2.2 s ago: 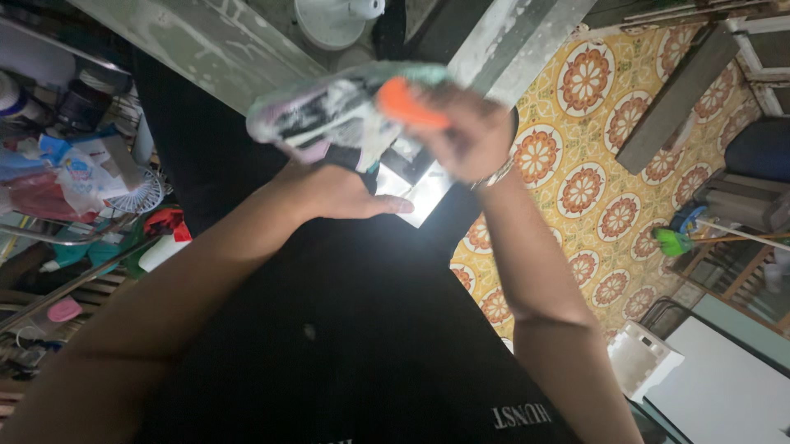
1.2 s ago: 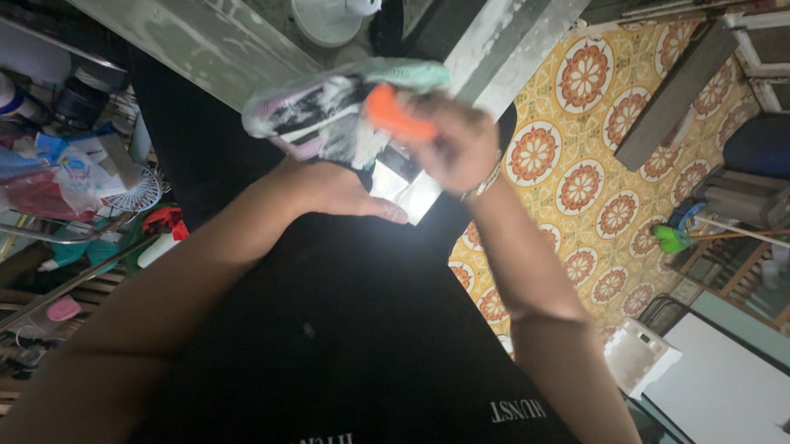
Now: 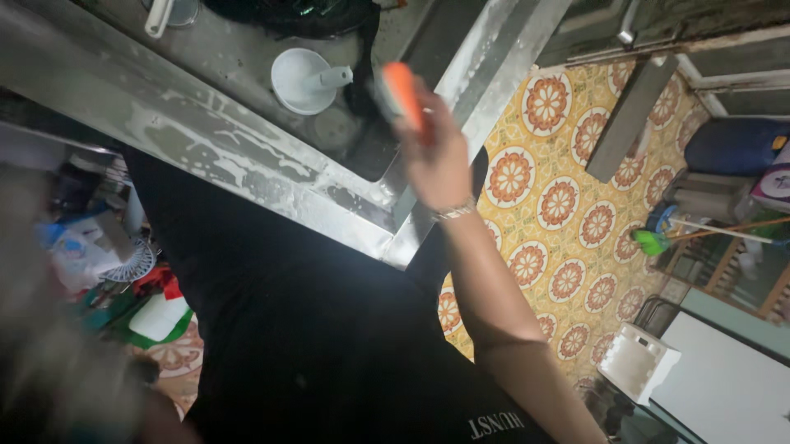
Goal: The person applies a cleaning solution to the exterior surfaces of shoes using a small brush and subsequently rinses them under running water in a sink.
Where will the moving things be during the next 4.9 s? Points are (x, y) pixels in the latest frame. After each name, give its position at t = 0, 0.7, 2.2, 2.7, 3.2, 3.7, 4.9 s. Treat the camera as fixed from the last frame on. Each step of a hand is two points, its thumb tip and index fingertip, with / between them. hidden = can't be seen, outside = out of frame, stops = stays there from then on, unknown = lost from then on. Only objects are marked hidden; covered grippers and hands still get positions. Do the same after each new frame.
black, white, mint and lilac sneaker: (49, 333) outside (317, 164) (317, 159) (315, 164) (319, 156) (315, 162)
orange and white scrub brush: (405, 101) (296, 85) (383, 167) (349, 212) (401, 157) (372, 198) (365, 178)
left hand: (177, 263)/(162, 221) (197, 234)/(201, 195) (362, 220)/(369, 194) (363, 220)/(377, 210) (351, 220)/(355, 189) (354, 224)/(360, 210) (350, 226)/(354, 201)
right hand: (404, 124)/(417, 98) (303, 99)/(305, 81) (379, 190)/(375, 162) (371, 208)/(367, 186) (395, 174)/(399, 137) (375, 220)/(368, 194) (367, 201)/(369, 167)

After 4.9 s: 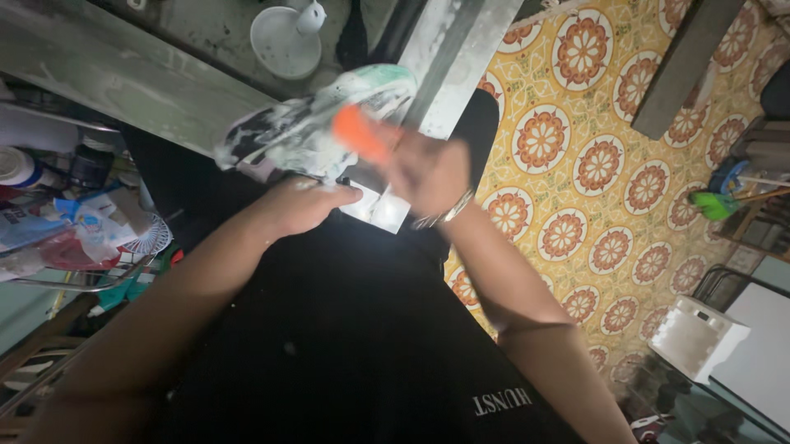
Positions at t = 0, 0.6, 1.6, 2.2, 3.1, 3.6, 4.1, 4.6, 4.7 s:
black, white, mint and lilac sneaker: (315, 123) (345, 109) (311, 107) (303, 113) (319, 100) (296, 117) (220, 37) (172, 83) (177, 86)
orange and white scrub brush: (362, 136) (348, 142) (364, 99) (349, 122) (312, 152) (350, 133) hidden hidden hidden
left hand: (353, 190)/(358, 164) (245, 100)/(340, 110) (171, 109)/(308, 90) (158, 97)/(273, 71) (188, 86)/(310, 68) (147, 93)/(270, 58) (153, 20)/(226, 5) (143, 92)/(177, 79) (155, 103)/(173, 95)
right hand: (365, 161)/(364, 123) (358, 167)/(352, 131) (346, 138)/(352, 95) (355, 145)/(339, 119) (347, 155)/(324, 132) (357, 138)/(345, 111) (335, 73)/(329, 60) (309, 73)/(316, 67) (303, 71)/(313, 66)

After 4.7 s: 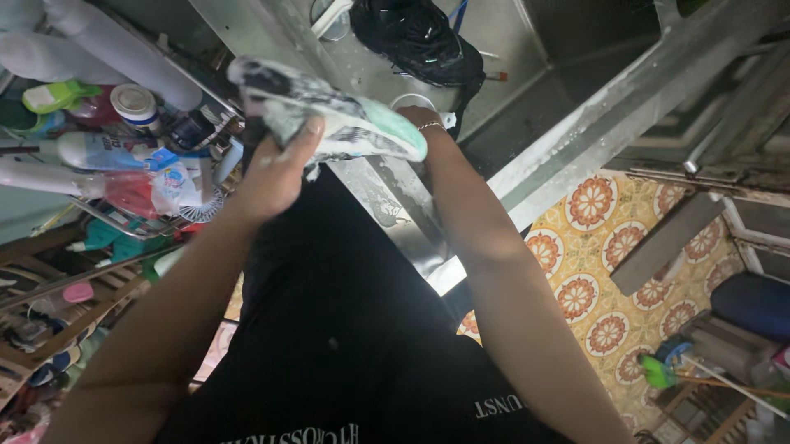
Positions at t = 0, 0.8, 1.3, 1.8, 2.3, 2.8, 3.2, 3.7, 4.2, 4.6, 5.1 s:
black, white, mint and lilac sneaker: (331, 113) (429, 215) (434, 229) (474, 225) (479, 225) (486, 234) (486, 211) (494, 229) (480, 210) (478, 209) (458, 173)
orange and white scrub brush: hidden (544, 185) (492, 220) (484, 247) (500, 236) (533, 217) (495, 239) (533, 221) (496, 244) (533, 219) (500, 228)
left hand: (316, 121)/(319, 117) (438, 211)/(427, 204) (445, 256)/(447, 201) (490, 255)/(502, 216) (480, 268)/(491, 219) (476, 261)/(477, 224) (478, 245)/(492, 217) (489, 257)/(490, 227) (476, 252)/(479, 232) (451, 216)/(459, 223) (449, 232)/(475, 214)
right hand: (391, 128)/(398, 127) (522, 200)/(549, 169) (504, 209)/(511, 211) (517, 225)/(520, 225) (533, 213)/(536, 216) (547, 204)/(551, 210) (529, 219)/(533, 223) (551, 205)/(546, 210) (535, 217)/(533, 215) (569, 199)/(565, 217) (527, 215)/(524, 221)

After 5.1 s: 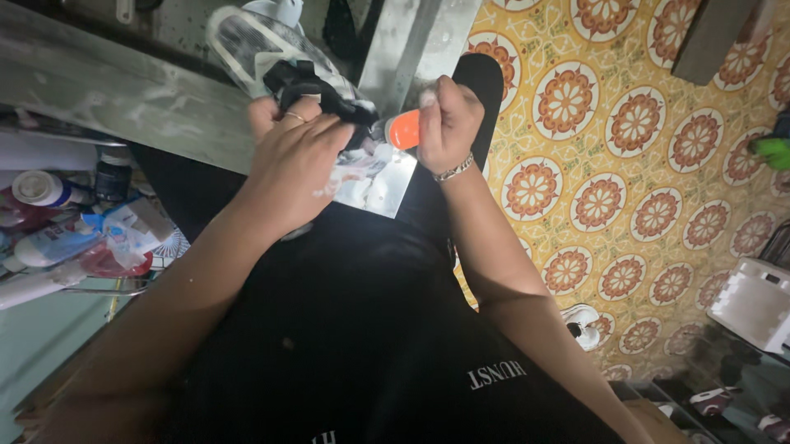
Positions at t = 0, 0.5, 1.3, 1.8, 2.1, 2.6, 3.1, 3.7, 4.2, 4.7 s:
black, white, mint and lilac sneaker: (302, 96) (312, 94) (325, 114) (322, 114) (327, 121) (305, 106) (298, 98) (299, 102) (312, 122) (307, 119)
orange and white scrub brush: (406, 128) (355, 180) (406, 129) (389, 137) (395, 118) (359, 167) (342, 183) (344, 180) (390, 125) (365, 131)
left hand: (341, 164)/(350, 130) (352, 164)/(349, 137) (348, 167)/(348, 126) (348, 179)/(349, 158) (349, 188)/(352, 167) (357, 173)/(350, 164) (352, 166)/(345, 139) (338, 163)/(334, 138) (335, 178)/(334, 155) (326, 200)/(298, 149)
right hand: (426, 96)/(430, 104) (379, 144)/(386, 140) (424, 90)/(425, 85) (402, 93)/(414, 104) (407, 66)/(422, 75) (381, 133)/(380, 128) (371, 151)/(373, 140) (374, 146)/(371, 131) (403, 83)/(407, 87) (377, 91)/(391, 101)

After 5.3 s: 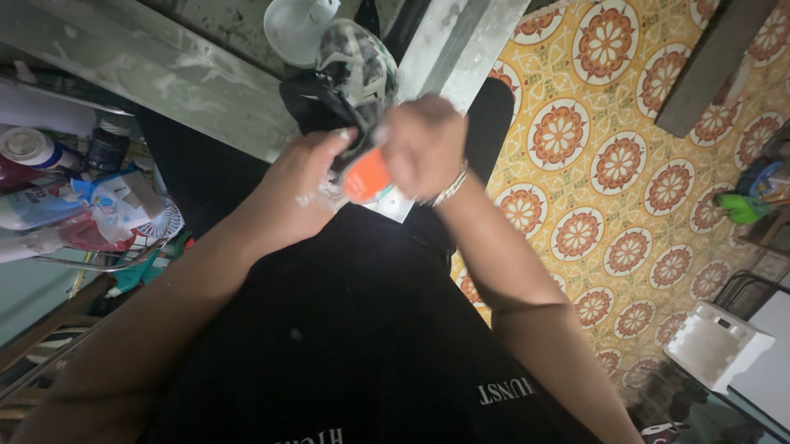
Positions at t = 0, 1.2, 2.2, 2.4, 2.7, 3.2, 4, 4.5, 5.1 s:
black, white, mint and lilac sneaker: (343, 96) (347, 96) (343, 102) (347, 91) (343, 93) (209, 46) outside outside outside
orange and white scrub brush: (368, 174) (366, 198) (418, 136) (364, 205) (370, 192) (453, 53) outside outside outside
left hand: (348, 185)/(350, 135) (364, 182)/(371, 149) (345, 182)/(367, 124) (351, 181)/(372, 132) (345, 181)/(368, 135) (268, 168)/(267, 112) outside outside outside
right hand: (390, 143)/(395, 140) (387, 165)/(393, 155) (429, 94)/(443, 103) (394, 158)/(405, 149) (388, 154)/(398, 147) (516, 22)/(430, 50) outside outside outside

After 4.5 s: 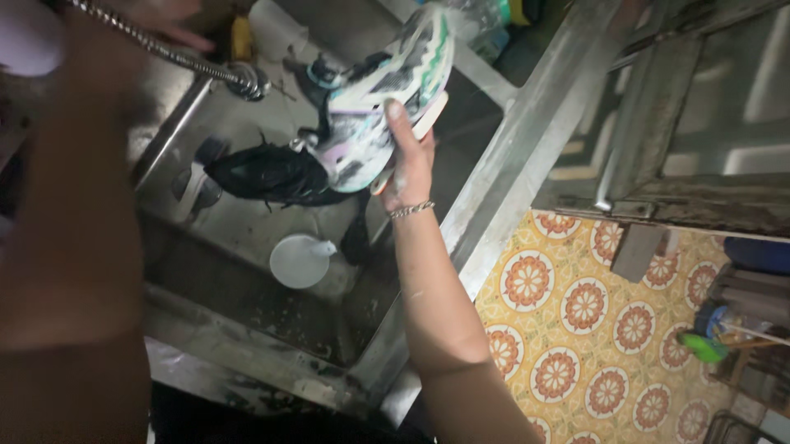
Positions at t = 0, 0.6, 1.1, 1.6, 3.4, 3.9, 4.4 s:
black, white, mint and lilac sneaker: (380, 105) (355, 132) (373, 144) (407, 143) (447, 164) (386, 218) (285, 241)
orange and white scrub brush: (426, 120) (374, 197) (378, 209) (384, 204) (401, 214) (347, 271) (397, 137)
chrome flexible faucet sprayer: (247, 81) (284, 128) (291, 165) (294, 168) hidden hidden hidden
left hand: (156, 11)/(166, 4) (257, 149)/(241, 89) (246, 179)/(239, 131) (252, 187)/(246, 145) unknown
right hand: (393, 109)/(394, 91) (385, 109)/(355, 104) (408, 122)/(375, 102) (409, 148)/(394, 147) (431, 152)/(411, 144) (385, 193)/(348, 176) (375, 134)/(395, 138)

